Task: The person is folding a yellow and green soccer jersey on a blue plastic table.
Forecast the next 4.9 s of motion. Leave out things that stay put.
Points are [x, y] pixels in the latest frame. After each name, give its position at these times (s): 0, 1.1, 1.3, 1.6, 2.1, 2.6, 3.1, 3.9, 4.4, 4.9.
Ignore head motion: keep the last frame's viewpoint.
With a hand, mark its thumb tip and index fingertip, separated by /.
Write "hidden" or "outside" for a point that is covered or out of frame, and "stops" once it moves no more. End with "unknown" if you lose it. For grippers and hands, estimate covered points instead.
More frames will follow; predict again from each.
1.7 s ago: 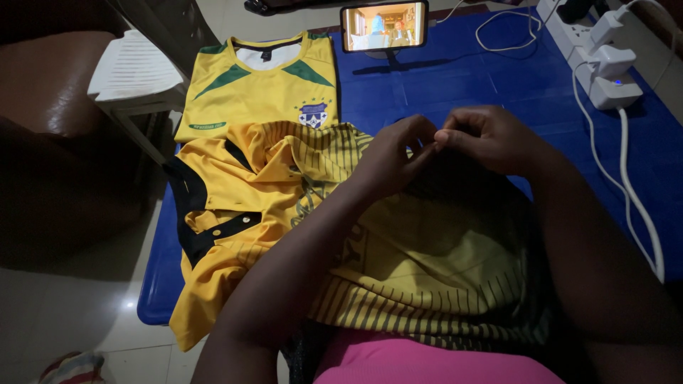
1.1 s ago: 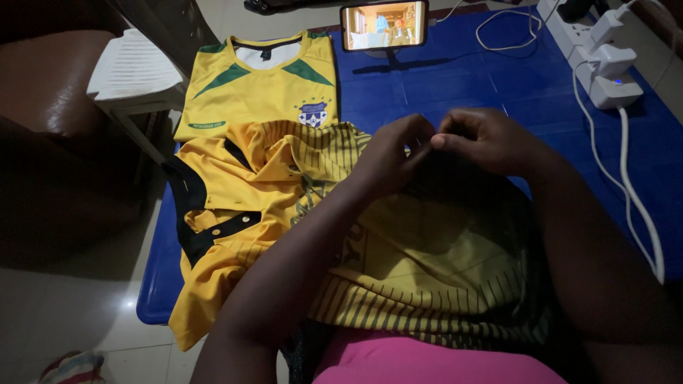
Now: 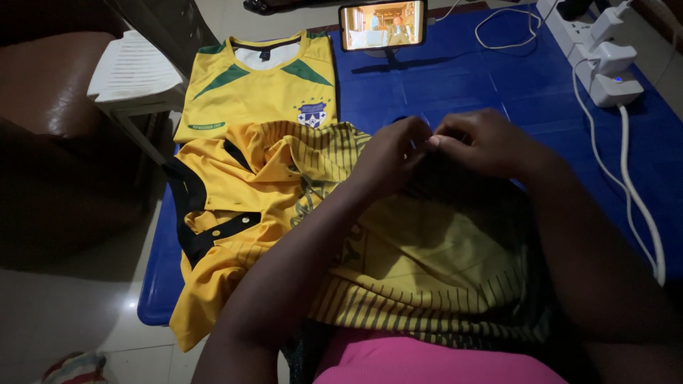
yellow and dark green striped polo jersey with black collar and birthday lettering: [357, 237] [358, 237] [359, 237] [358, 237] [357, 237] [357, 236] [357, 238] [357, 237] [360, 232] [364, 220]
left hand: [434, 146]/[425, 137] [430, 144]/[421, 140] [428, 145]/[420, 139] [428, 144]/[420, 140] [427, 143]/[419, 139] [428, 145]/[422, 141] [425, 148]/[421, 142] [430, 152]/[422, 137] [384, 132]/[379, 129] [346, 108]/[341, 108]
right hand: [437, 143]/[434, 141] [431, 146]/[430, 146] [431, 146]/[430, 143] [429, 146]/[430, 145] [429, 146]/[432, 147] [431, 143]/[431, 144] [431, 143]/[430, 146] [466, 108]/[468, 118] [554, 59]/[552, 69] [530, 83]/[540, 91]

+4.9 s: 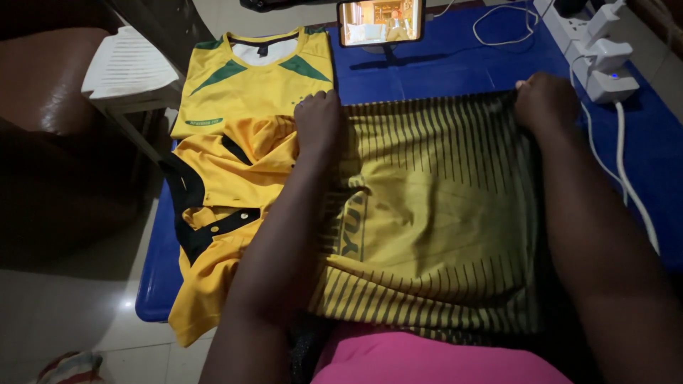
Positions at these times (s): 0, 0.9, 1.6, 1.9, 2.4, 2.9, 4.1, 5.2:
yellow and dark green striped polo jersey with black collar and birthday lettering: [356, 219] [346, 222] [373, 261] [385, 255] [374, 253] [375, 255] [386, 259] [387, 255]
left hand: [339, 107]/[334, 106] [224, 243]/[206, 242] [227, 160]/[208, 156] [254, 172]/[254, 155] [201, 140]/[203, 142] [186, 123]/[190, 120] [172, 131]/[170, 141] [211, 157]/[201, 148]
right hand: [519, 84]/[529, 91] [402, 327]/[412, 296] [348, 177]/[357, 170] [303, 168]/[297, 149] [301, 161]/[306, 153] [263, 150]/[266, 130] [250, 113]/[254, 86] [390, 131]/[402, 131]

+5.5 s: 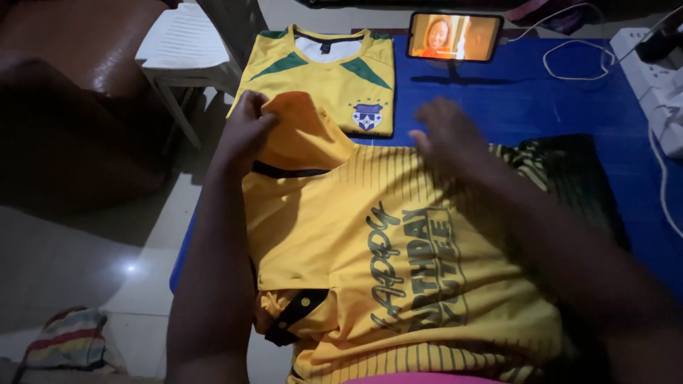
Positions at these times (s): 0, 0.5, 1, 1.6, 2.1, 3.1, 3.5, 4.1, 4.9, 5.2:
yellow and dark green striped polo jersey with black collar and birthday lettering: [432, 265] [435, 266] [431, 261] [408, 259] [414, 262] [413, 254] [409, 255] [410, 255] [408, 254] [407, 260]
left hand: [278, 120]/[271, 106] [305, 130]/[296, 105] [244, 183]/[235, 180] [226, 171]/[217, 182] [226, 189]/[210, 204] [205, 181]/[210, 189] [196, 177]/[202, 185] [200, 176]/[204, 185] [202, 175]/[201, 184] [312, 150]/[285, 126]
right hand: [413, 137]/[420, 117] [311, 132]/[311, 107] [303, 98]/[310, 86] [413, 146]/[419, 133] [420, 162]/[426, 152] [419, 189]/[436, 186] [417, 198]/[421, 184] [414, 200]/[424, 190] [465, 163]/[470, 157] [512, 158]/[499, 123]

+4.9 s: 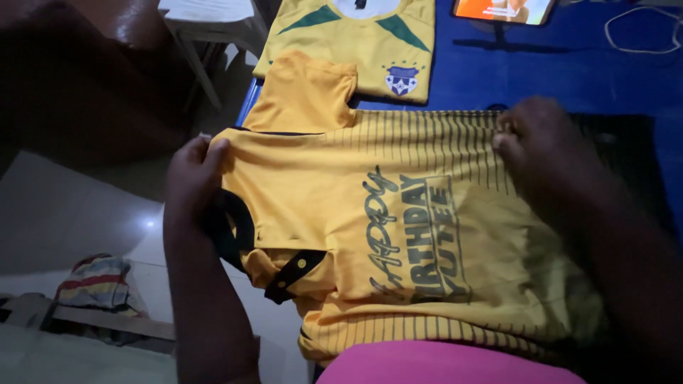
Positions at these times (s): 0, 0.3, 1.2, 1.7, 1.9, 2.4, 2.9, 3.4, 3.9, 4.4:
left hand: [223, 142]/[221, 151] [337, 120]/[310, 94] [564, 116]/[562, 97] [542, 115]/[563, 86] [542, 112]/[552, 88] [541, 112]/[546, 93] [478, 130]/[463, 123] [449, 92]/[439, 88] [468, 89]/[468, 84] [294, 82]/[271, 73]
right hand: [499, 143]/[506, 137] [550, 141]/[540, 102] [611, 145]/[584, 138] outside/[591, 135] [558, 252]/[578, 152] [647, 176]/[645, 164] [667, 157]/[681, 164] [650, 161]/[670, 166] [655, 174]/outside [477, 118]/[490, 108]

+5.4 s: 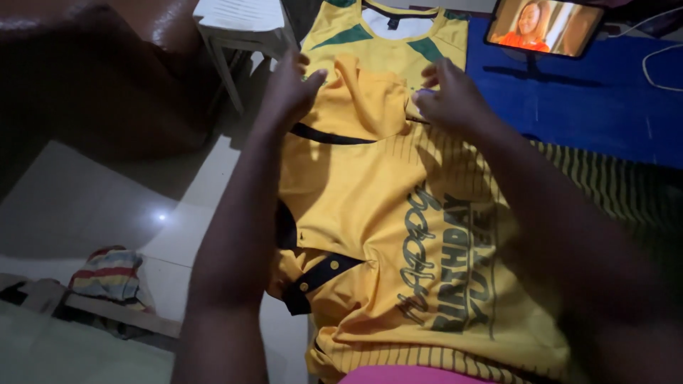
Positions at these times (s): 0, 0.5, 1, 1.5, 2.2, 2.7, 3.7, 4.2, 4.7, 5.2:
yellow and dark green striped polo jersey with black collar and birthday lettering: [464, 261] [461, 253] [459, 254] [460, 252] [463, 239] [456, 271] [425, 249] [446, 242] [448, 240] [471, 241]
left hand: [324, 73]/[305, 61] [290, 154]/[265, 147] [273, 137]/[271, 150] [272, 133]/[266, 145] [243, 107]/[252, 117] [211, 95]/[221, 102] [491, 159]/[473, 141] [476, 171]/[458, 161] [467, 166]/[453, 159] [483, 160]/[458, 146]
right hand: [416, 97]/[429, 79] [451, 204]/[472, 191] [460, 212]/[478, 202] [467, 198]/[476, 198] [487, 176]/[498, 173] [515, 230]/[514, 217] [608, 223]/[650, 239] outside outside outside

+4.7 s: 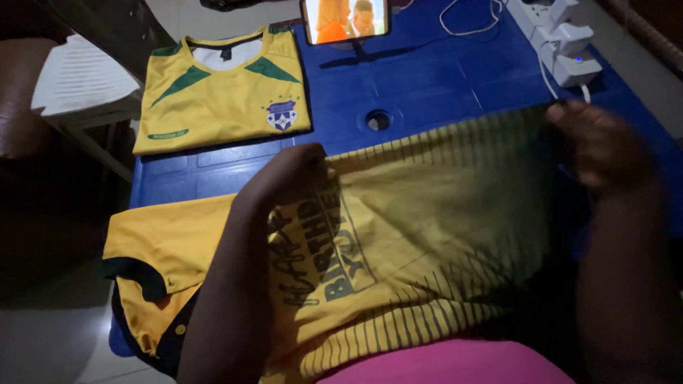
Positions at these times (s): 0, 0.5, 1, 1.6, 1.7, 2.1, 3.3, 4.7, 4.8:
yellow and dark green striped polo jersey with black collar and birthday lettering: [344, 247] [347, 247] [344, 246] [348, 232] [349, 231] [341, 239] stops
left hand: [332, 175]/[319, 173] [334, 168]/[310, 163] [333, 169]/[316, 166] [332, 149]/[318, 144] [333, 148]/[317, 141] [401, 177]/[383, 128] [409, 190]/[390, 143] [402, 187]/[359, 106] [401, 188]/[359, 110]
right hand: [554, 112]/[547, 118] [602, 99]/[604, 86] [517, 101]/[530, 114] [489, 101]/[509, 101] [489, 100]/[510, 96] [418, 113]/[430, 79] [476, 109]/[494, 78] [368, 170]/[375, 165] [370, 174]/[381, 165]

